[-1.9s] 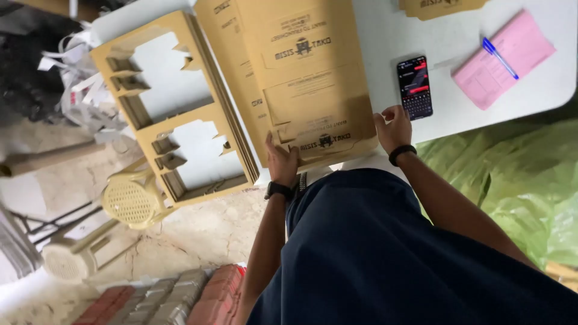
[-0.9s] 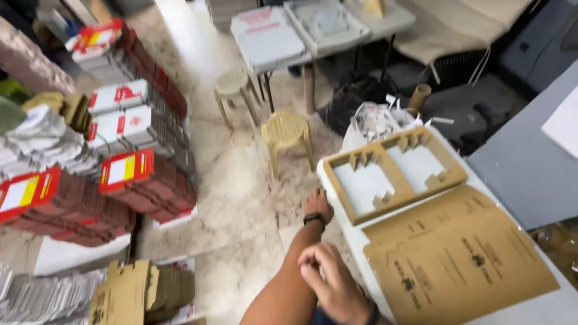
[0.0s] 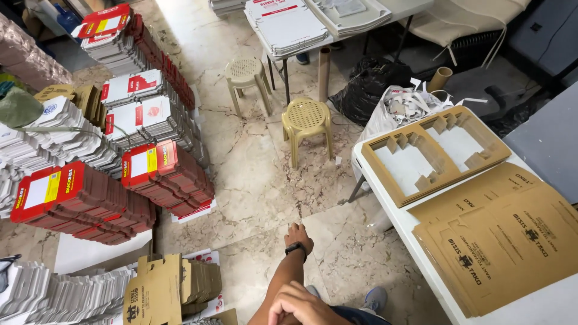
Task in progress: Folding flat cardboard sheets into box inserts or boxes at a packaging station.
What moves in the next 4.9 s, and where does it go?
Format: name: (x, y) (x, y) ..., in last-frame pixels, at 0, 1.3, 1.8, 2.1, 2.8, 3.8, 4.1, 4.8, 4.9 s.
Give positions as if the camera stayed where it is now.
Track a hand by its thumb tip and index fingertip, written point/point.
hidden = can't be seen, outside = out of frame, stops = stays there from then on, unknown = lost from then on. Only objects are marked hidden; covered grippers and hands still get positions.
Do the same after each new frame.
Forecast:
printed die-cut cardboard sheet: (501, 248) (501, 248) (496, 248) (518, 244) (513, 243) (520, 243) (513, 242) stops
left hand: (305, 237)/(304, 231) (299, 296)/(293, 289) (443, 249)/(450, 234) (526, 279)/(531, 254) (518, 288)/(528, 251) (508, 290)/(529, 262) (502, 289)/(527, 261) (502, 284)/(526, 265) (484, 289)/(523, 270)
right hand: (266, 322)/outside outside (489, 303)/(488, 311) (510, 296)/(501, 304) (506, 304)/(501, 308) (513, 291)/(507, 298) (496, 285)/(489, 303) (500, 296)/(491, 304) (497, 296)/(490, 301)

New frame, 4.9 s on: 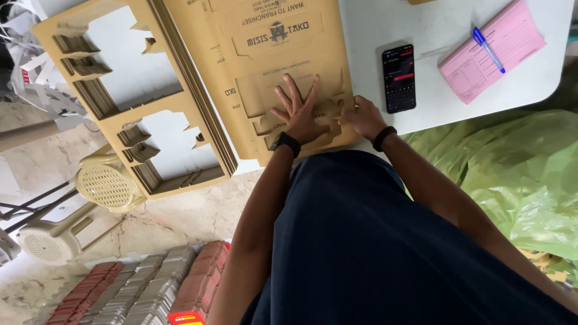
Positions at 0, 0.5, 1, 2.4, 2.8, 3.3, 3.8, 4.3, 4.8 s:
printed die-cut cardboard sheet: (282, 54) (283, 55) (283, 52) (286, 56) (283, 55) (285, 65) (288, 46) (270, 40) (276, 48)
left hand: (331, 128)/(318, 76) (336, 130)/(321, 77) (336, 131)/(323, 78) (323, 130)/(323, 85) (280, 139)/(274, 126) (291, 149)/(284, 134) (320, 95)/(300, 78) (300, 131)/(292, 106) (320, 134)/(317, 111)
right hand: (340, 109)/(344, 106) (339, 106)/(338, 105) (341, 103)/(345, 108) (386, 99)/(398, 92) (391, 100)/(402, 86) (335, 42)/(339, 44) (330, 46)/(343, 43) (337, 11)/(336, 4) (385, 89)/(405, 74)

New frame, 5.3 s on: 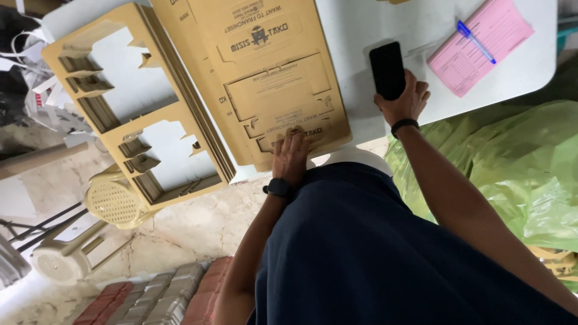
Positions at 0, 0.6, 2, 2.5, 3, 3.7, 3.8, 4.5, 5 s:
right hand: (376, 100)/(404, 75) (394, 101)/(413, 80) (362, 122)/(370, 107) (394, 108)/(408, 94) (391, 103)/(409, 84) (397, 101)/(409, 86) (402, 92)/(408, 88) (394, 104)/(408, 87) (394, 105)/(408, 86)

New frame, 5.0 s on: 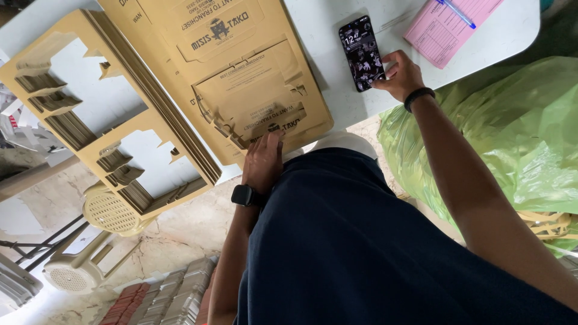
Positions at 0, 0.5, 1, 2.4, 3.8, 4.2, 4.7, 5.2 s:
printed die-cut cardboard sheet: (230, 51) (231, 51) (231, 49) (228, 50) (82, 99) (25, 168) (177, 99) (215, 82)
brown cardboard box blank: hidden hidden (261, 102) (286, 122) outside stops
left hand: (279, 144)/(282, 136) (274, 135)/(274, 129) (273, 134)/(272, 125) (264, 119)/(265, 111) (56, 32)/(62, 46) (30, 135)/(61, 122) unknown
right hand: (371, 85)/(385, 63) (329, 109)/(332, 95) (301, 131)/(313, 118) (297, 110)/(307, 104) (409, 6)/outside (305, 122)/(309, 91) (291, 142)/(293, 127) (299, 108)/(302, 96)

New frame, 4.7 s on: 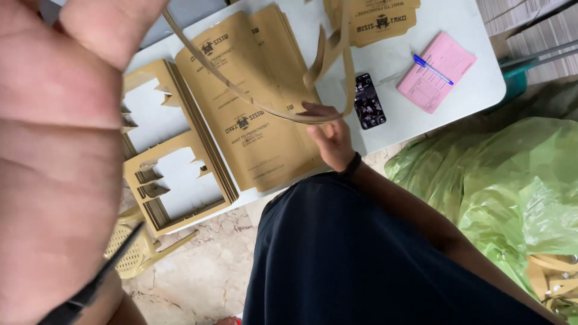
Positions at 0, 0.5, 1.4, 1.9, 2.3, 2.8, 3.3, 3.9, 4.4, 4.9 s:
printed die-cut cardboard sheet: (228, 81) (248, 99) (272, 110) (263, 113) (258, 114) (261, 109) (264, 106) (269, 112) (262, 112) (262, 106)
right hand: (305, 126)/(307, 117) (311, 131)/(314, 125) (298, 145)/(300, 140) (268, 177)/(275, 180) (250, 174)/(258, 182) (241, 153)/(257, 167) (256, 152)/(261, 163) (266, 157)/(269, 168) (245, 142)/(260, 150) (253, 133)/(262, 154)

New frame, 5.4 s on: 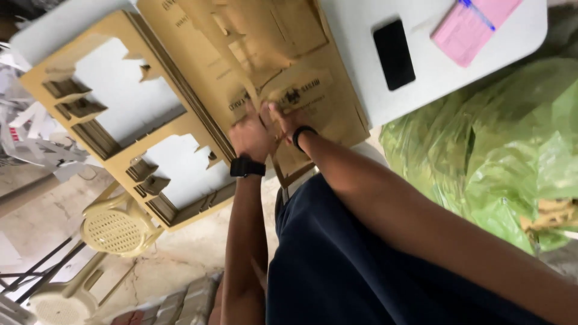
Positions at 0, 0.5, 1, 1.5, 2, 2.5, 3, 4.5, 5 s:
left hand: (267, 104)/(249, 102) (261, 113)/(237, 109) (328, 89)/(292, 74) (336, 77)/(285, 73) (332, 78)/(278, 73) (333, 77)/(281, 72) (333, 77)/(280, 69) (340, 105)/(289, 69) (336, 106)/(293, 72)
right hand: (269, 102)/(280, 133) (384, 72)/(413, 47) (379, 74)/(402, 47) (342, 81)/(347, 70) (334, 86)/(337, 81) (329, 74)/(342, 81) (334, 71)/(351, 80) (348, 107)/(350, 107) (350, 101)/(354, 104)

